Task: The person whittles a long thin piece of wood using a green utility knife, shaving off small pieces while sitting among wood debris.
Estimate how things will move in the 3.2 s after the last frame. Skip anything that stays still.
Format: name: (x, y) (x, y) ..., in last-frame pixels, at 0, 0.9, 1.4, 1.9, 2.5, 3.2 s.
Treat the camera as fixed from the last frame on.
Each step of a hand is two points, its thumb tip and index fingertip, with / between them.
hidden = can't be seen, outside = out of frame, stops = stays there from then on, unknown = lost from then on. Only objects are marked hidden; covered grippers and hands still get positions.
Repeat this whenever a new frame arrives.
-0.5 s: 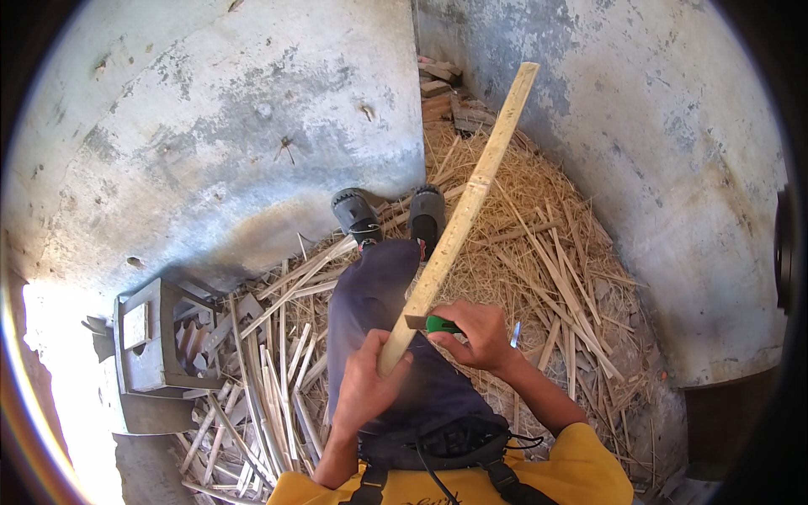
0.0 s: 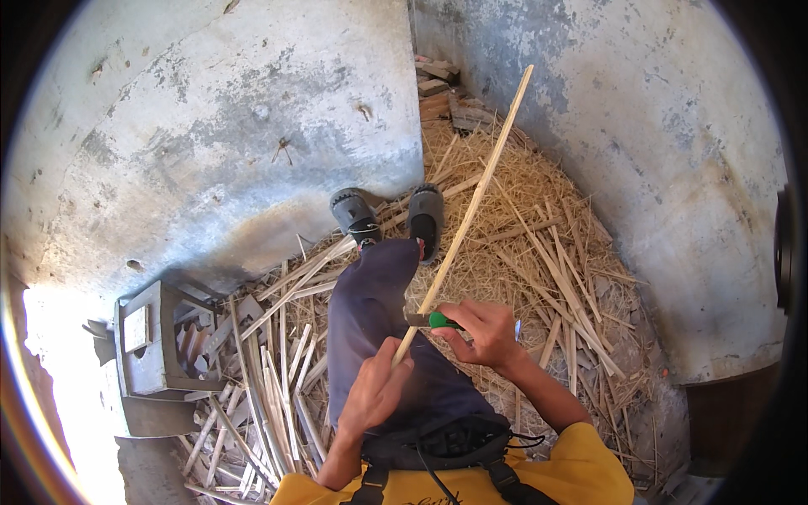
long thin wood strip: (472, 210) (468, 241) (466, 228) (447, 248) (459, 227) (456, 246)
green utility knife: (438, 321) (457, 301) (440, 316) (494, 265) (435, 319) (507, 248)
left hand: (407, 361)/(404, 357) (400, 373)/(406, 382) (402, 365)/(410, 374) (390, 378)/(396, 388) (399, 368)/(406, 376) (389, 381)/(394, 387)
right hand: (433, 330)/(442, 311) (453, 306)/(459, 292) (437, 325)/(446, 310) (488, 272)/(491, 269) (431, 328)/(440, 314) (495, 245)/(497, 240)

